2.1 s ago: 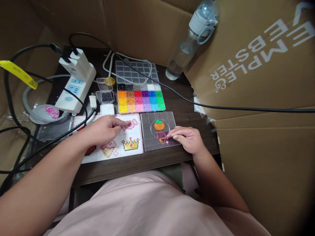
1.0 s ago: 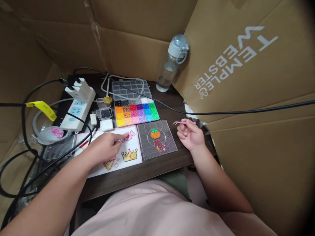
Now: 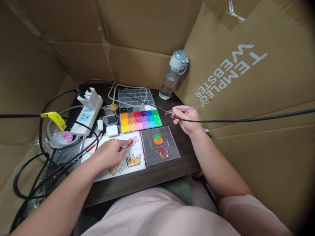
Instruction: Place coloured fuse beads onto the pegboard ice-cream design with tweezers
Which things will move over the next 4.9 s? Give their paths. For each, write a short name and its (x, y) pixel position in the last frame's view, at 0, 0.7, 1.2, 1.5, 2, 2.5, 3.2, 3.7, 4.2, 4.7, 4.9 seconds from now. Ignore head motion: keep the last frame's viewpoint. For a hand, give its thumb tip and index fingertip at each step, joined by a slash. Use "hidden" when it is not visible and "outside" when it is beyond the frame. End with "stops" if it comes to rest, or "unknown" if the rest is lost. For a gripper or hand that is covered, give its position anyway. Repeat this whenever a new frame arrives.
pink tweezers: (171, 113) (157, 118) (144, 111) (144, 118) (143, 119) (143, 118) (142, 119) (140, 120) stops
right hand: (173, 110)/(173, 110) (155, 118)/(155, 117) (140, 113)/(140, 114) (140, 119)/(139, 121) (140, 119)/(138, 120) (140, 118)/(139, 119) (138, 119)/(137, 120) (137, 121)/(136, 121) stops

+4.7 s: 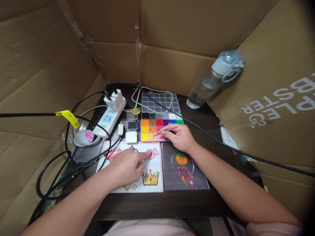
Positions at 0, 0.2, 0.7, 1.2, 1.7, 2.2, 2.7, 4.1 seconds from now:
pink tweezers: (162, 132) (163, 132) (163, 132) (162, 132) (162, 132) (162, 132) (166, 129) (204, 149)
right hand: (160, 132)/(159, 133) (161, 132)/(159, 134) (161, 131)/(160, 132) (161, 130)/(160, 132) (161, 131)/(159, 133) (161, 131)/(159, 133) (162, 129)/(161, 131) (210, 146)/(206, 146)

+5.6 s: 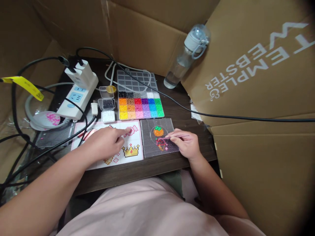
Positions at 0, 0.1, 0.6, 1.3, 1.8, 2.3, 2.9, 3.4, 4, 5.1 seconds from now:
pink tweezers: (173, 137) (173, 137) (170, 137) (169, 138) (173, 143) (172, 144) (171, 144) (188, 129) (164, 96) (151, 99)
right hand: (170, 137)/(167, 138) (170, 137)/(167, 138) (170, 137)/(168, 138) (169, 137)/(166, 138) (174, 142)/(172, 144) (172, 143)/(170, 145) (172, 144)/(170, 145) (193, 126)/(194, 126) (166, 92)/(170, 96) (151, 96)/(149, 99)

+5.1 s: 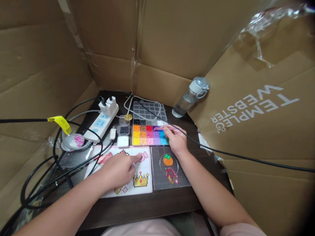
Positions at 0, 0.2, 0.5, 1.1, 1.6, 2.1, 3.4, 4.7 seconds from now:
pink tweezers: (162, 128) (159, 130) (158, 132) (155, 138) (155, 137) (151, 138) (151, 139) (154, 138)
right hand: (163, 126)/(161, 128) (160, 130)/(157, 131) (157, 132)/(155, 132) (154, 138)/(151, 139) stops

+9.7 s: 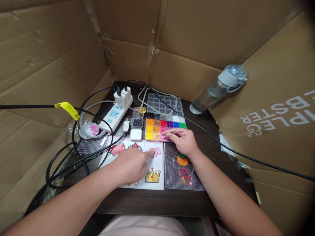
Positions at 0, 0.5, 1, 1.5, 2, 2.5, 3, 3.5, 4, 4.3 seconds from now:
pink tweezers: (167, 134) (167, 135) (167, 135) (174, 131) (190, 139) (205, 160) (186, 129) (175, 125) stops
right hand: (166, 133)/(164, 134) (166, 133)/(164, 134) (165, 133)/(163, 134) (174, 130)/(172, 131) (198, 138)/(195, 139) (211, 161)/(211, 159) (189, 127)/(185, 129) (179, 122)/(176, 126) (177, 124)/(175, 126) (176, 125)/(173, 126)

